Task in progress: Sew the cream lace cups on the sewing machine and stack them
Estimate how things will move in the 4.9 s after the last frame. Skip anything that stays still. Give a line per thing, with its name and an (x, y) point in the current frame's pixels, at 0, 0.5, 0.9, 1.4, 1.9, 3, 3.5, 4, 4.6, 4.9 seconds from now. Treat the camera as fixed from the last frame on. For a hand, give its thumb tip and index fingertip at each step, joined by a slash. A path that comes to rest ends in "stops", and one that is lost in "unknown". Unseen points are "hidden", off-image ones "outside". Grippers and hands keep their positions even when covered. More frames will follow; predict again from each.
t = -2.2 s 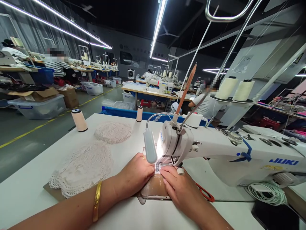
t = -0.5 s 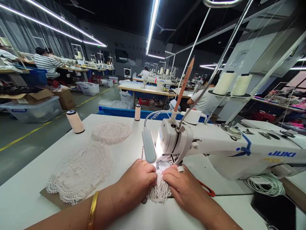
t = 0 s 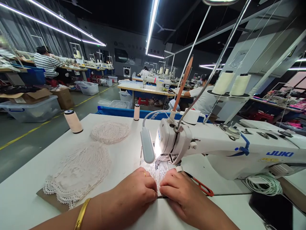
cream lace cup: (157, 175) (157, 171) (155, 167) (151, 168) (135, 201) (153, 206) (154, 207) (153, 208) outside (168, 209)
left hand: (151, 195)/(150, 206) (150, 184)/(150, 192) (151, 172)/(150, 180) (149, 172)/(152, 163) (136, 171)/(136, 168) (150, 178)/(159, 177) (151, 174)/(160, 176) (151, 173)/(155, 183) (169, 211)/(166, 219) (150, 179)/(150, 184)
right hand: (168, 191)/(161, 199) (170, 184)/(159, 185) (172, 179)/(158, 173) (171, 176)/(158, 169) (149, 208)/(139, 206) (161, 182)/(160, 188) (162, 181)/(163, 189) (162, 184)/(158, 180) (175, 211)/(178, 218) (159, 175)/(163, 181)

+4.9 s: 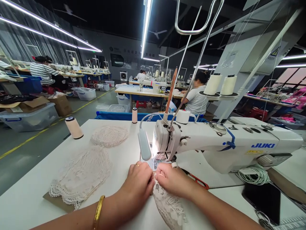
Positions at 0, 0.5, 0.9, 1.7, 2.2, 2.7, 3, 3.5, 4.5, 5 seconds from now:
cream lace cup: (167, 203) (162, 198) (163, 191) (161, 179) (160, 167) (158, 173) (159, 172) (159, 170) (159, 169) (151, 175)
left hand: (149, 177)/(149, 182) (152, 175)/(150, 186) (153, 174)/(155, 179) (153, 173)/(153, 179) (152, 174)/(152, 176) (153, 180)/(153, 188) (153, 175)/(152, 182) (151, 178)/(152, 184) (149, 159)/(151, 159) (148, 177)/(149, 182)
right hand: (158, 173)/(162, 178) (162, 176)/(159, 180) (162, 174)/(155, 177) (158, 184)/(157, 179) (164, 167)/(163, 174) (159, 191)/(163, 191) (161, 184)/(163, 186) (162, 180)/(158, 182) (163, 175)/(157, 169) (166, 178)/(159, 183)

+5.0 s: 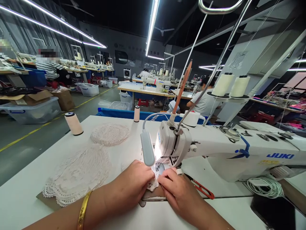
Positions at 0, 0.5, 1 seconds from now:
left hand: (149, 182)/(150, 187) (154, 187)/(150, 196) (153, 189)/(151, 200)

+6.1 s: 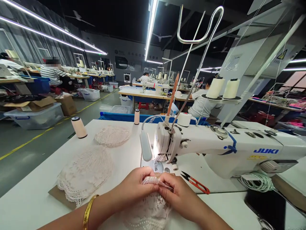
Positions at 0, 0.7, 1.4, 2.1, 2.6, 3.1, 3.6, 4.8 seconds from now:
cream lace cup: (149, 206) (152, 203) (152, 205) (155, 206) (154, 201) (156, 198) (156, 195) (155, 174)
left hand: (162, 187)/(152, 185) (158, 182)/(153, 184) (160, 182)/(158, 187) (153, 176)/(155, 177) (154, 176)/(155, 183) (152, 178)/(155, 181) (153, 184)/(153, 183) (157, 183)/(152, 182)
right hand: (154, 183)/(159, 192) (159, 179)/(161, 187) (160, 181)/(159, 182) (161, 173)/(161, 179) (165, 177)/(159, 183) (167, 174)/(158, 173) (167, 174)/(159, 172) (164, 169)/(164, 178)

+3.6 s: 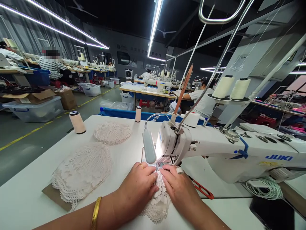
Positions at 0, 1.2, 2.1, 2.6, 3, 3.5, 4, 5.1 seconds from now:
cream lace cup: (157, 198) (157, 176) (161, 173) (160, 172) (161, 174) (160, 172) (159, 170) (152, 170)
left hand: (154, 185)/(154, 184) (158, 186)/(153, 185) (151, 182)/(151, 190) (162, 174)/(151, 186) (155, 184)/(152, 195) (153, 179)/(157, 186) (150, 172)/(151, 181) (154, 175)/(147, 174)
right hand: (168, 176)/(160, 173) (167, 171)/(166, 181) (165, 178)/(166, 188) (166, 176)/(160, 178) (168, 189)/(161, 194) (172, 184)/(160, 182) (171, 181)/(160, 180) (169, 179)/(157, 173)

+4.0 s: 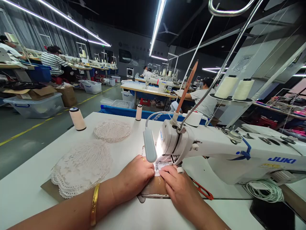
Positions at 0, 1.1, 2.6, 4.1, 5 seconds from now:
cream lace cup: (158, 169) (152, 168) (158, 176) (152, 169) (135, 190)
left hand: (150, 171)/(150, 180) (154, 174)/(147, 172) (155, 190)/(152, 201) (150, 173)/(154, 164) (146, 168)/(141, 171)
right hand: (170, 180)/(159, 179) (168, 179)/(157, 171) (170, 187)/(159, 189) (170, 177)/(158, 167) (149, 195)/(149, 205)

